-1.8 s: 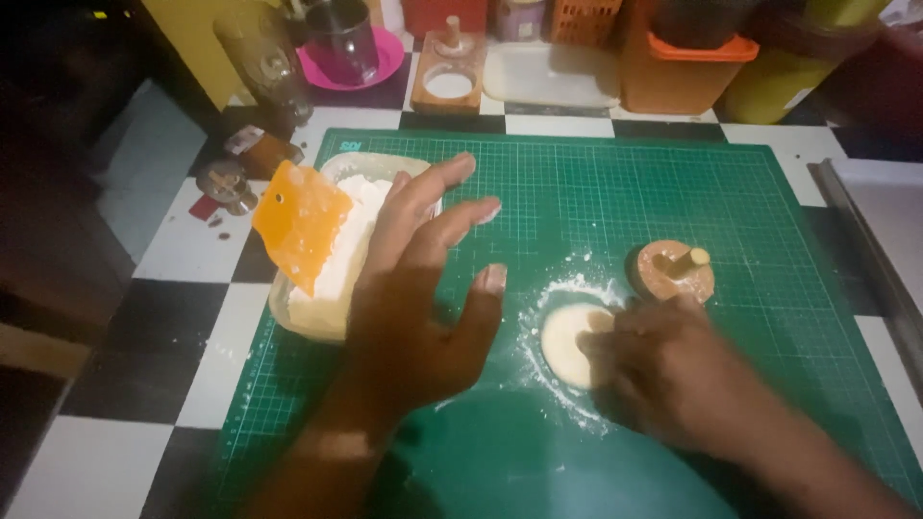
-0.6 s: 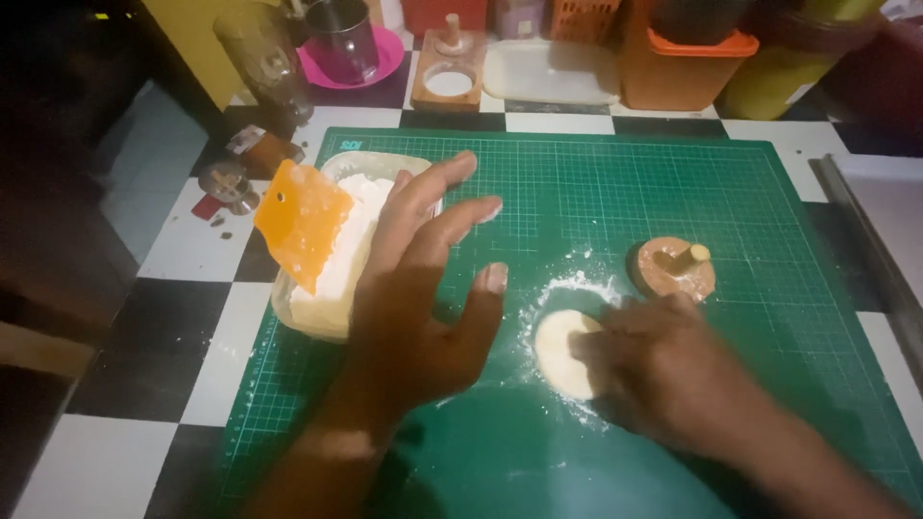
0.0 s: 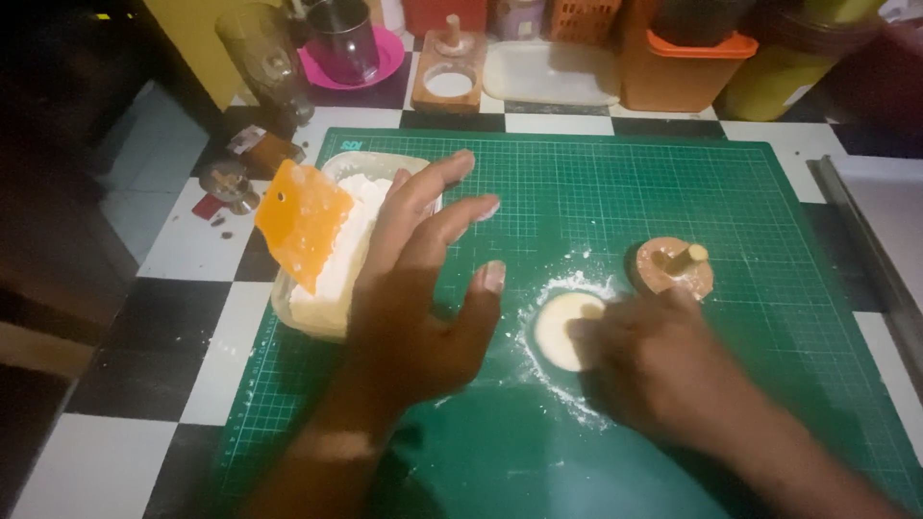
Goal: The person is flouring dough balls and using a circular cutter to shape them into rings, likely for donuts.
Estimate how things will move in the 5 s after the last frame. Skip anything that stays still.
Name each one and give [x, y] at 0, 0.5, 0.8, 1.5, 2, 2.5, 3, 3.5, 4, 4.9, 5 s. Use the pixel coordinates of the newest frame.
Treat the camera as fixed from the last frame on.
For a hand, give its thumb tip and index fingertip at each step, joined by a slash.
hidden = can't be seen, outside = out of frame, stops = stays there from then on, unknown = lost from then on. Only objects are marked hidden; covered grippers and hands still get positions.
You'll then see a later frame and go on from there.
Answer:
round white dough piece: [573, 332] [563, 342] [579, 341] [571, 331] [562, 336] [577, 341] [580, 352] [581, 314] [578, 341] [587, 342] [569, 341]
right hand: [601, 377]/[590, 357] [591, 384]/[574, 354] [595, 386]/[579, 352] [594, 380]/[579, 347] [596, 374]/[590, 360] [604, 372]/[588, 350] [590, 340]/[572, 312] [617, 355]/[604, 330] [606, 377]/[595, 353] [592, 391]/[598, 369] [596, 390]/[593, 370]

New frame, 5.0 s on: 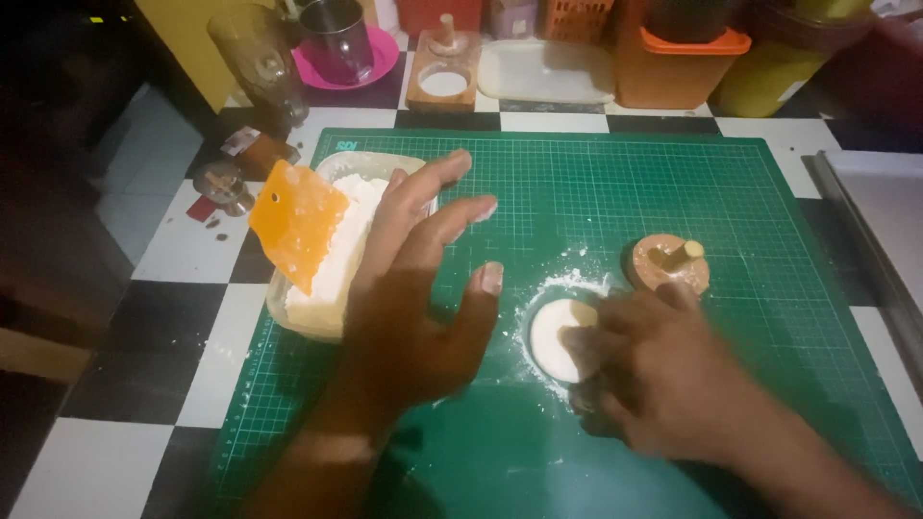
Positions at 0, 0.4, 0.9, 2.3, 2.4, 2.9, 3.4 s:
round wooden press with peg: [669, 267] [669, 267] [669, 267] [642, 299] [669, 308] [647, 320] [572, 334]
right hand: [594, 388]/[591, 367] [589, 389]/[591, 363] [602, 390]/[579, 350] [646, 292]/[634, 301] [658, 299]/[671, 310] [647, 316]/[638, 305] [589, 334]/[578, 327]

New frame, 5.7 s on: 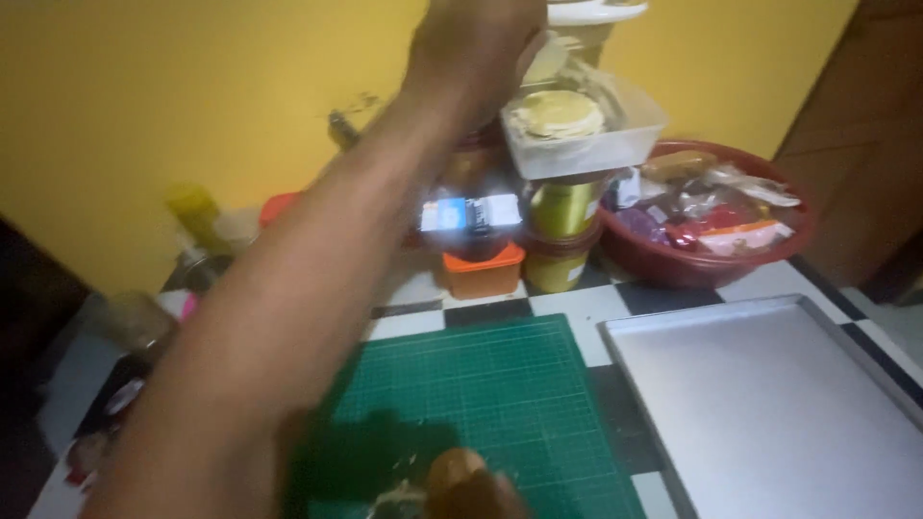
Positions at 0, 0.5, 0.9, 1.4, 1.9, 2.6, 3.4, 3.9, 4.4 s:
yellow plastic disc with tab: [544, 58] outside [377, 499] [314, 499] [338, 487] outside outside outside outside
left hand: [536, 32]/[516, 43] outside outside/[334, 453] [293, 516]/outside [321, 518]/[333, 474] outside/[373, 479] outside/[368, 501] outside/[366, 500] outside/[376, 501]
right hand: outside/[449, 516] [465, 473]/[444, 447] [399, 485]/[410, 437] outside outside outside/[367, 504] [356, 514]/[371, 500] [378, 481]/[381, 482] [383, 498]/[393, 483]

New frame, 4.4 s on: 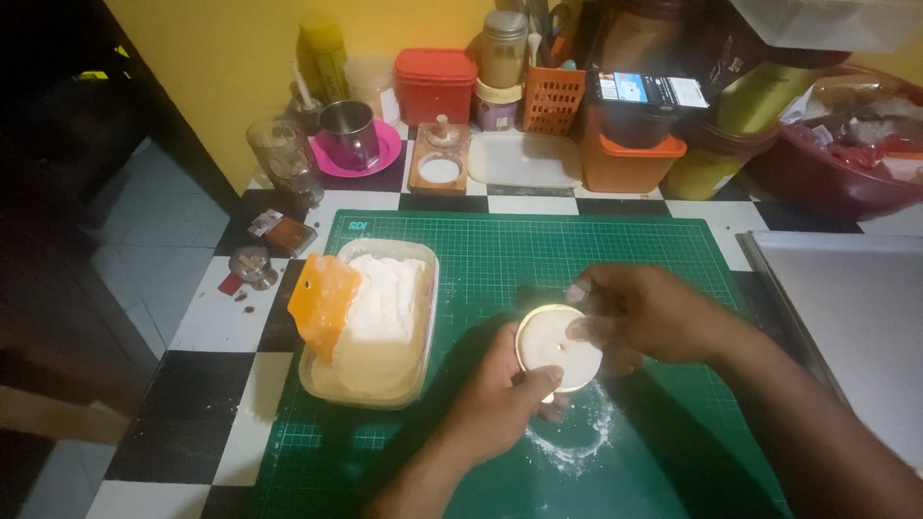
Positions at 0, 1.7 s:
round white dough piece: [560, 347] [870, 390]
yellow plastic disc with tab: [557, 347] [862, 394]
left hand: [557, 369]/[552, 332] [554, 365]/[525, 300]
right hand: [573, 326]/[575, 318] outside/[906, 397]

